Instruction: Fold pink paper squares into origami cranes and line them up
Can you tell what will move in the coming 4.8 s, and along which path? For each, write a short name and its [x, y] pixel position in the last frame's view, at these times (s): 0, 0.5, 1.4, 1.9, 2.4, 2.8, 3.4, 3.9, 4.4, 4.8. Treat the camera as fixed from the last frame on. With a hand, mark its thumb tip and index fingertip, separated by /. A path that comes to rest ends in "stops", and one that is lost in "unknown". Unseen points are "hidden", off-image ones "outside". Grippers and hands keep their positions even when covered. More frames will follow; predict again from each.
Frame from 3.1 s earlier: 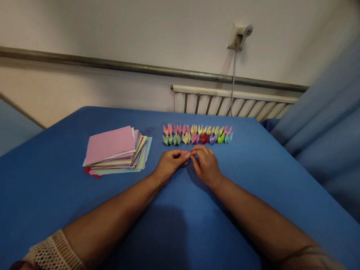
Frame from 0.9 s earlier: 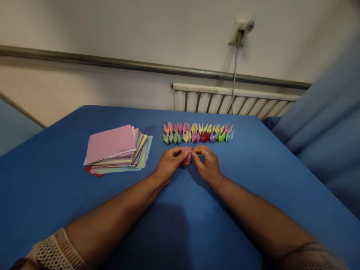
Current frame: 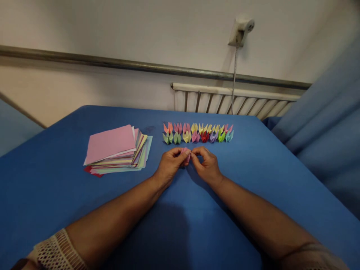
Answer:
left hand: [191, 152]/[190, 156] [191, 152]/[189, 156] [190, 150]/[190, 152] [191, 153]/[189, 151] [188, 155]/[188, 153] [188, 155]/[189, 154] [189, 155]/[189, 150] [190, 156]/[189, 149] [188, 159]/[187, 159] [183, 157]/[184, 158]

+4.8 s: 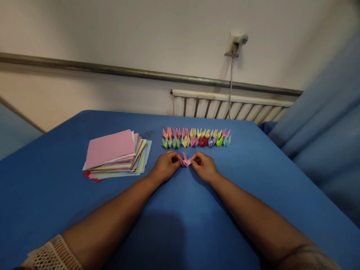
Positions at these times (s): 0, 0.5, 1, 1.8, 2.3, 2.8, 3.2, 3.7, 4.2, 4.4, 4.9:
pink origami crane: [186, 161] [187, 162] [187, 162] [187, 162] [183, 164] [185, 166] [184, 172] stops
left hand: [182, 162]/[183, 162] [183, 162]/[183, 163] [183, 162]/[182, 163] [185, 159]/[185, 160] [183, 153]/[185, 154] [186, 161]/[189, 157] [187, 164]/[186, 166] [185, 162]/[185, 167] [183, 167]/[187, 163] [184, 167]/[184, 167] [185, 166]/[186, 167]
right hand: [192, 161]/[191, 162] [191, 164]/[191, 165] [192, 163]/[191, 165] [190, 164]/[188, 164] [186, 166]/[188, 162] [189, 166]/[190, 166] [187, 170]/[187, 169] stops

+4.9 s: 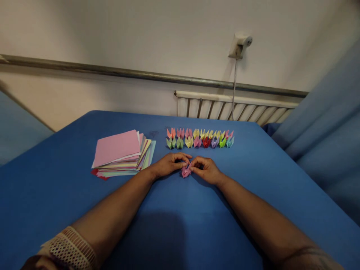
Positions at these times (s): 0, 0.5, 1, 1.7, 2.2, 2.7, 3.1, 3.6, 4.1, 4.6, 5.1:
pink origami crane: [187, 171] [187, 173] [186, 172] [186, 167] [185, 167] [186, 163] [186, 159] [169, 156] stops
left hand: [189, 166]/[189, 166] [187, 165]/[187, 167] [186, 163]/[188, 163] [183, 167]/[183, 163] [182, 166]/[182, 166] [181, 163]/[180, 164] [186, 182]/[180, 186] stops
right hand: [190, 169]/[191, 169] [190, 170]/[190, 170] [189, 169]/[190, 170] [190, 164]/[191, 165] [190, 167]/[190, 168] [190, 163]/[190, 164] [191, 159]/[191, 161] [175, 155]/[176, 156] stops

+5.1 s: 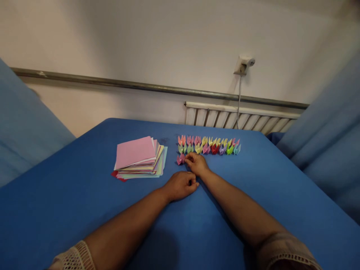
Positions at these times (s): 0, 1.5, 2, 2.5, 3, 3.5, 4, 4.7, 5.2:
pink paper square: [134, 151] [139, 145] [140, 144] [139, 145] [207, 158] [215, 172] [213, 164] [213, 170] [212, 171]
left hand: [197, 185]/[193, 189] [150, 152]/[146, 152] [145, 145]/[141, 150] [134, 147]/[132, 150] [196, 168]/[201, 166] [198, 178]/[207, 170] [200, 172]/[195, 150] [201, 176]/[202, 176] [199, 174]/[198, 168]
right hand: [185, 160]/[184, 160] [211, 179]/[212, 178] [218, 166]/[219, 165] [218, 168]/[217, 167] [233, 158]/[216, 165] [223, 167]/[224, 162] [227, 175]/[223, 172] [223, 179]/[221, 178] [223, 176]/[229, 178]

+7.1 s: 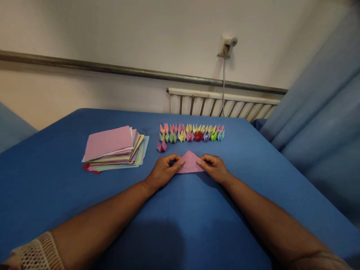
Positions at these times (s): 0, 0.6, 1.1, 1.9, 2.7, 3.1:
pink paper square: [190, 164] [190, 162] [188, 156] stops
left hand: [185, 162]/[184, 165] [185, 162]/[184, 161] [181, 162]/[180, 155] [187, 192]/[180, 174] [193, 186]/[192, 165] [188, 186]/[183, 167]
right hand: [197, 163]/[198, 167] [198, 161]/[201, 167] [199, 161]/[195, 157] [193, 174]/[186, 165] [216, 164]/[216, 165] [197, 171]/[194, 164]

